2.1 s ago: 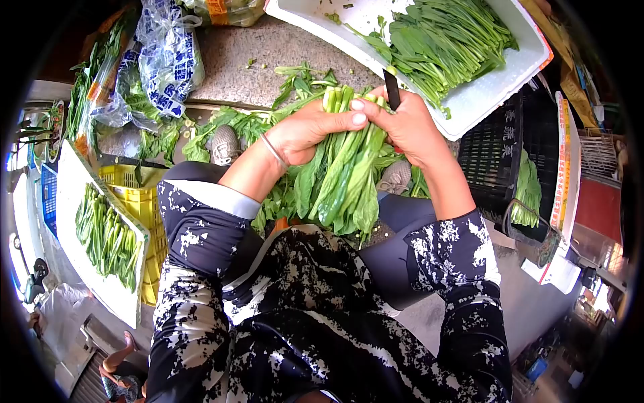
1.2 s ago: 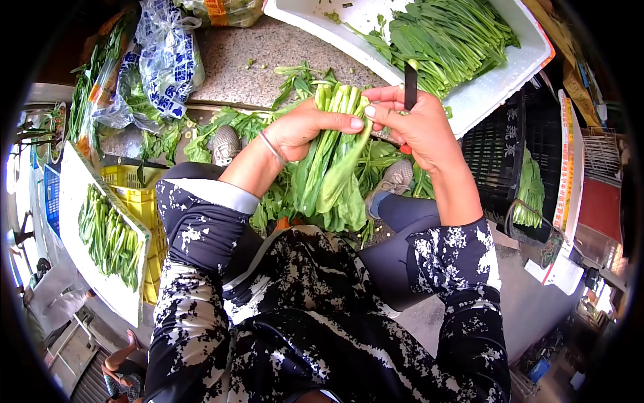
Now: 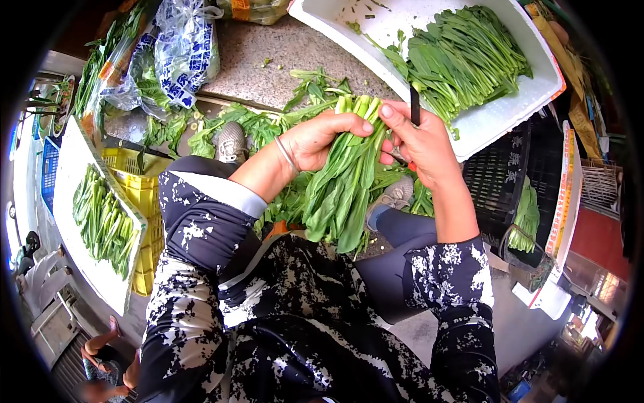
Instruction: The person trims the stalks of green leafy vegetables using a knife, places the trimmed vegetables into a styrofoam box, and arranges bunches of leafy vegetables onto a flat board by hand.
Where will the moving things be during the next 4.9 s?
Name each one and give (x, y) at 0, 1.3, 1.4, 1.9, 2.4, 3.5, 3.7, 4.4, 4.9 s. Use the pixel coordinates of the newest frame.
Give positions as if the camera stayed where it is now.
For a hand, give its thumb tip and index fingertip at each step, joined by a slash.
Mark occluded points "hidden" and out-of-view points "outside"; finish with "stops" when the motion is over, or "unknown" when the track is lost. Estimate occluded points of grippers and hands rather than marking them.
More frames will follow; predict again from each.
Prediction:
bunch of leafy greens: (347, 169) (334, 181) (332, 180) (335, 178) (336, 176) (338, 123) (338, 121) (330, 114) (332, 142)
small knife with orange-red handle: (415, 123) (409, 132) (414, 130) (403, 137) (406, 132) (382, 144) (377, 147) (373, 136) (388, 138)
left hand: (370, 129)/(390, 126) (358, 144)/(374, 142) (360, 147)/(369, 144) (361, 149)/(368, 143) (356, 144)/(364, 144) (348, 129)/(341, 81) (347, 129)/(327, 73) (342, 120)/(322, 65) (355, 120)/(353, 81)
right hand: (382, 111)/(379, 109) (373, 128)/(377, 116) (378, 123)/(383, 124) (375, 135)/(379, 135) (370, 124)/(382, 124) (372, 129)/(364, 113) (365, 131)/(361, 111) (366, 121)/(362, 105) (385, 112)/(369, 98)

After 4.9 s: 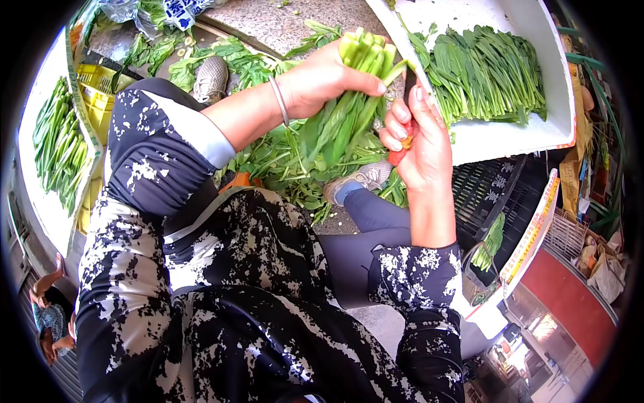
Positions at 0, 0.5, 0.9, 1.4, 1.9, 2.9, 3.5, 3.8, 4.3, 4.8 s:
bunch of leafy greens: (347, 101) (340, 100) (364, 80) (368, 86) (351, 56) (49, 119) (47, 120) (42, 126) (43, 129) (41, 136)
small knife with orange-red handle: (413, 119) (433, 117) (403, 99) (408, 101) hidden hidden hidden hidden hidden hidden
left hand: (384, 87)/(393, 48) (378, 84)/(381, 47) (386, 98)/(397, 59) (371, 97)/(401, 60) (369, 69)/(392, 25) (47, 108)/(49, 88) (51, 111)/(45, 91) (61, 109)/(42, 101) (60, 113)/(38, 112) (59, 118)/(42, 114)
right hand: (421, 91)/(406, 71) (425, 112)/(425, 92) (392, 95)/(399, 65) (405, 103)/(410, 76) (458, 93)/(469, 73) (393, 91)/(398, 79) (382, 90)/(388, 82) (370, 71)/(373, 66) unknown

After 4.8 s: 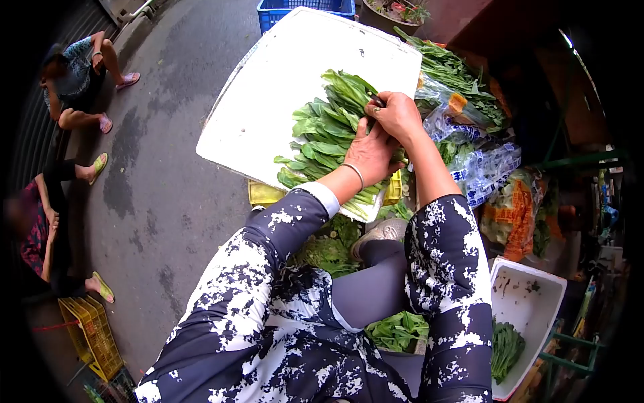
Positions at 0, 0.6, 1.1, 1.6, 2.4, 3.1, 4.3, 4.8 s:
bunch of leafy greens: (352, 103) (366, 108) stops
small knife with orange-red handle: (380, 104) (419, 115) (437, 124) (456, 179) (408, 145) (415, 140) (414, 150) (417, 151)
single leafy green stalk: hidden (409, 80) (454, 90) (465, 153) (451, 160) (451, 160) hidden hidden
left hand: (400, 165)/(400, 129) (399, 163)/(392, 120) stops
right hand: (370, 107)/(378, 105) (401, 99)/(400, 99) (438, 99)/(435, 101) (461, 156)/(463, 160) (400, 141)/(403, 135) (401, 137)/(403, 131) (420, 140)/(415, 132) (420, 140)/(419, 135)

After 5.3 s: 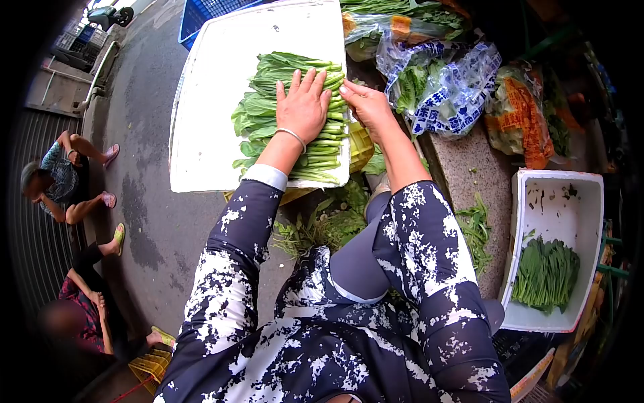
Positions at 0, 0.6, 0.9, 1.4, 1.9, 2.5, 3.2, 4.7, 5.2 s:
small knife with orange-red handle: (350, 95) (371, 96) (357, 91) (391, 101) (507, 233) hidden hidden hidden hidden
right hand: (342, 88)/(342, 83) (366, 83)/(368, 82) (361, 82)/(387, 90) (387, 91)/(383, 105) (506, 222)/(504, 223) (514, 275)/(513, 273) (476, 208)/(474, 205) (468, 203)/(469, 204) (468, 203)/(470, 203)

